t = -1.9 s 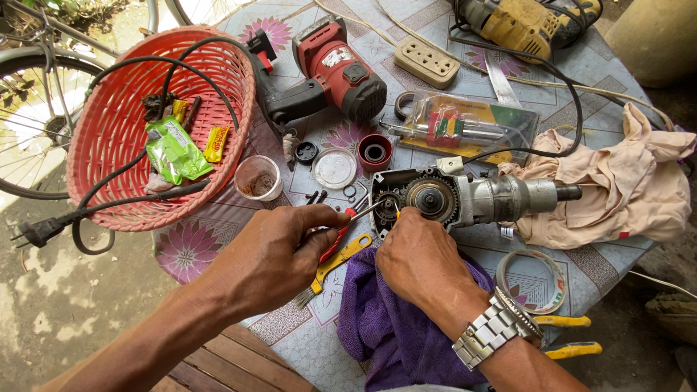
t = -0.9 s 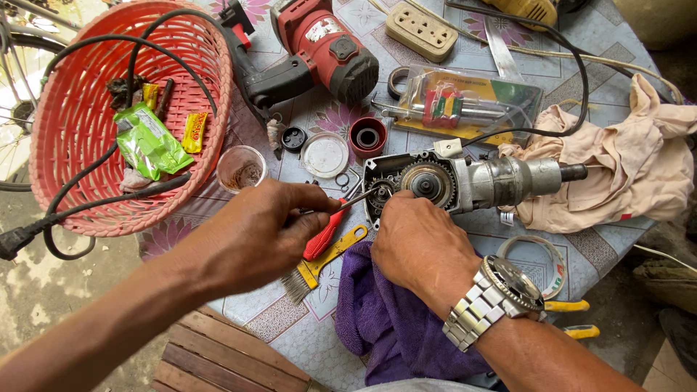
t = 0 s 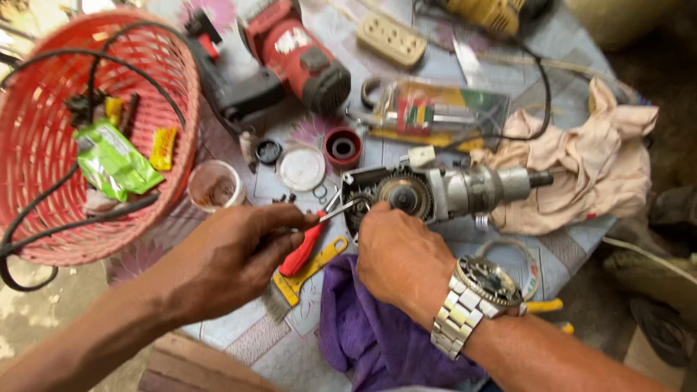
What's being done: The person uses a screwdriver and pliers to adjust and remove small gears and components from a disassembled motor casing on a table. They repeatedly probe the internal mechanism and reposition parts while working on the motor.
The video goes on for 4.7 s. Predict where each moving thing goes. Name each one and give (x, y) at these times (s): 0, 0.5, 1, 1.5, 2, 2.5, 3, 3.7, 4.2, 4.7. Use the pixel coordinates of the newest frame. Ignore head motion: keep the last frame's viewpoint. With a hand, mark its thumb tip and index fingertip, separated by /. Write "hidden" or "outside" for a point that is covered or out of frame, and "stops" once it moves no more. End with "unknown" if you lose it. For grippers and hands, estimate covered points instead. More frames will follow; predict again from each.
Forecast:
screwdriver with black and yellow handle: (316, 221) (311, 239) (314, 237) (335, 241) (325, 233) (316, 229) (316, 223) (328, 247) (333, 248) (330, 237)
left hand: (301, 243)/(314, 228) (302, 254)/(308, 237) (308, 247)/(315, 232) (330, 260)/(333, 245) (319, 245)/(327, 233) (310, 242)/(321, 236) (302, 238)/(316, 225) (322, 258)/(330, 246) (329, 259)/(334, 247) (326, 248)/(332, 235)
right hand: (380, 248)/(388, 236) (381, 254)/(393, 259) (380, 255)/(394, 266) (378, 254)/(392, 269) (381, 252)/(394, 266) (382, 254)/(392, 259) (379, 255)/(387, 251) (384, 252)/(396, 266) (380, 253)/(396, 271) (387, 255)/(399, 272)

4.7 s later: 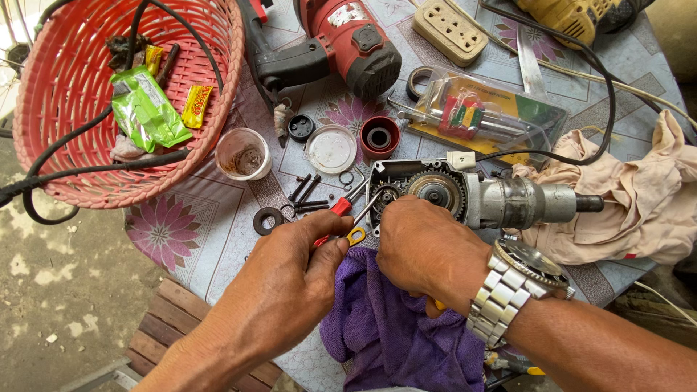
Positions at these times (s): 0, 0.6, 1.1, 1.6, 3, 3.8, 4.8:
screwdriver with black and yellow handle: (348, 229) (345, 234) (347, 231) (340, 224) (347, 248) (359, 241) (356, 212)
left hand: (343, 241)/(350, 226) (340, 248)/(345, 236) (339, 256)/(342, 233) (326, 247)/(337, 231) (343, 260)/(352, 237) (354, 261)/(358, 238) (336, 255)/(345, 220)
right hand: (405, 258)/(415, 278) (401, 254)/(411, 273) (395, 255)/(408, 262) (385, 252)/(402, 248) (395, 256)/(405, 279) (383, 255)/(402, 281) (392, 254)/(399, 267)

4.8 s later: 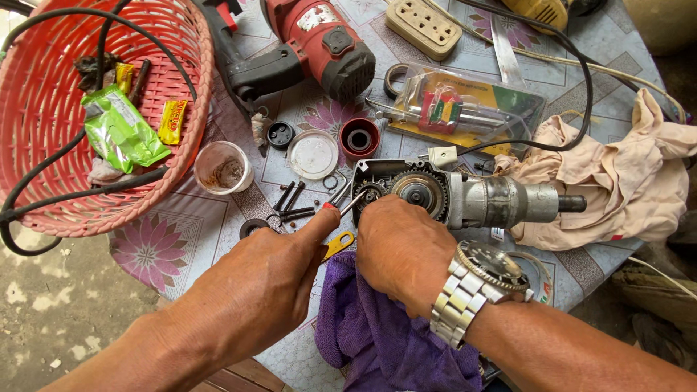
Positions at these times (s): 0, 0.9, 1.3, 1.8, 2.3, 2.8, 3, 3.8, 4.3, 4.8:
screwdriver with black and yellow handle: (340, 215) (338, 212) (338, 213) (336, 210) (341, 216) (333, 243) (331, 246) (369, 273) (376, 257) (363, 254)
slim yellow-handled tool: hidden hidden hidden hidden (414, 310) (399, 207) (421, 208) (473, 179) (465, 183) (450, 192)
open metal motor casing with gears: (461, 200) (461, 200) (461, 200) (461, 200) (461, 200) (471, 216) (470, 210) (471, 197) (473, 200) (473, 207)
left hand: (323, 260)/(330, 224) (294, 281)/(329, 206) (295, 276)/(330, 216) (285, 273)/(328, 213) (324, 258)/(330, 216) (333, 263)/(333, 231) (339, 258)/(336, 229) (377, 245)/(392, 229) (383, 221)/(400, 253) (364, 227)/(382, 259)
right hand: (381, 254)/(389, 266) (375, 256)/(385, 241) (374, 263)/(386, 241) (376, 258)/(385, 239) (383, 256)/(392, 279) (398, 227)/(421, 236) (392, 235)/(427, 227) (437, 190)/(446, 169) (432, 197)/(442, 175) (419, 205)/(433, 185)

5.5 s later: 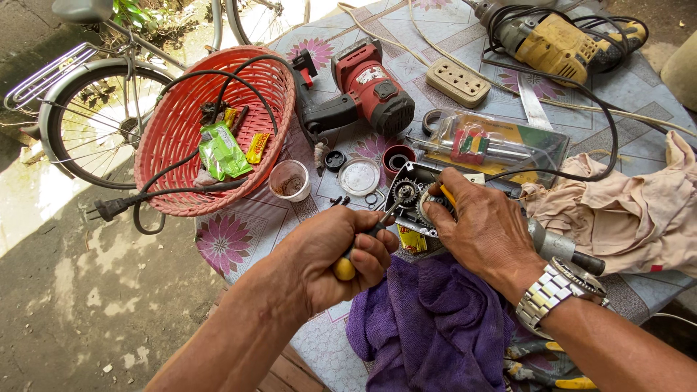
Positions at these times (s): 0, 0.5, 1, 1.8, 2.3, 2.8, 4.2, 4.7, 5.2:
screwdriver with black and yellow handle: (370, 233) (361, 234) (358, 227) (359, 222) (357, 220) (359, 226) (374, 205) (378, 200) (379, 202)
slim yellow-handled tool: (449, 196) (442, 199) (450, 194) (408, 211) hidden hidden hidden hidden hidden
left hand: (377, 219)/(381, 230) (366, 220)/(369, 224) (368, 217)/(380, 224) (358, 224)/(374, 211) (354, 222)/(370, 208) (355, 231)/(368, 212) (349, 250)/(364, 205) (345, 247)/(371, 198) (340, 242)/(377, 195)
right hand: (423, 203)/(440, 194) (422, 208)/(437, 197) (434, 192)/(448, 196) (399, 231)/(410, 252) (389, 221)/(404, 235) (386, 224)/(401, 234) (388, 234)/(406, 229) (391, 235)/(407, 226) (397, 241)/(415, 225)

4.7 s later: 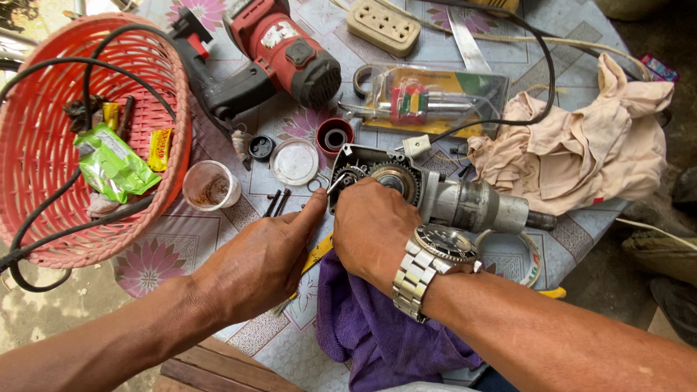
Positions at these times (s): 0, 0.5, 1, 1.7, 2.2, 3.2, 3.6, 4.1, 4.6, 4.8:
screwdriver with black and yellow handle: (329, 191) (331, 192) (324, 194) (298, 227) (276, 238) (288, 232) (298, 217) (296, 208) (295, 215) (299, 227)
left hand: (303, 253)/(321, 189) (296, 249)/(326, 184) (311, 240)/(321, 190) (310, 236)/(316, 201) (275, 255)/(287, 214) (283, 245)/(302, 211) (285, 242)/(303, 214) (286, 223)/(304, 208) (281, 231)/(299, 208) (289, 244)/(304, 216)
right hand: (351, 227)/(366, 210) (359, 232)/(374, 209) (353, 226)/(363, 209) (350, 224)/(360, 219) (349, 231)/(362, 223) (348, 233)/(364, 222) (350, 228)/(362, 223) stops

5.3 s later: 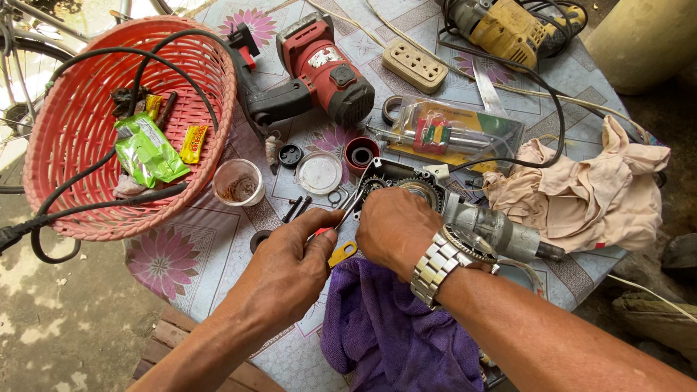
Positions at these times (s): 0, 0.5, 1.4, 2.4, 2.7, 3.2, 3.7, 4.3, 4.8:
screwdriver with black and yellow handle: (335, 229) (342, 213) (343, 212) (353, 209) (340, 225) (337, 238) (373, 241) (395, 224) (395, 224)
slim yellow-handled tool: hidden hidden hidden hidden (422, 261) (427, 194) (473, 204) (497, 221) (452, 285)
open metal motor casing with gears: (452, 211) (452, 211) (452, 211) (452, 211) (452, 211) (467, 208) (474, 203) (484, 196) (491, 206)
left hand: (333, 232)/(342, 222) (331, 229)/(340, 214) (310, 272)/(343, 207) (331, 252)/(345, 209) (333, 256)/(342, 218) (354, 247)/(353, 214) (385, 237)/(385, 212) (412, 228)/(400, 206) (409, 236)/(397, 208)
right hand: (371, 231)/(381, 229) (371, 225)/(380, 226) (376, 234)/(385, 224) (383, 226)/(390, 229) (398, 215)/(409, 231) (418, 200)/(429, 215) (440, 180)/(444, 205) (483, 178)/(458, 192) (424, 238)/(421, 254)

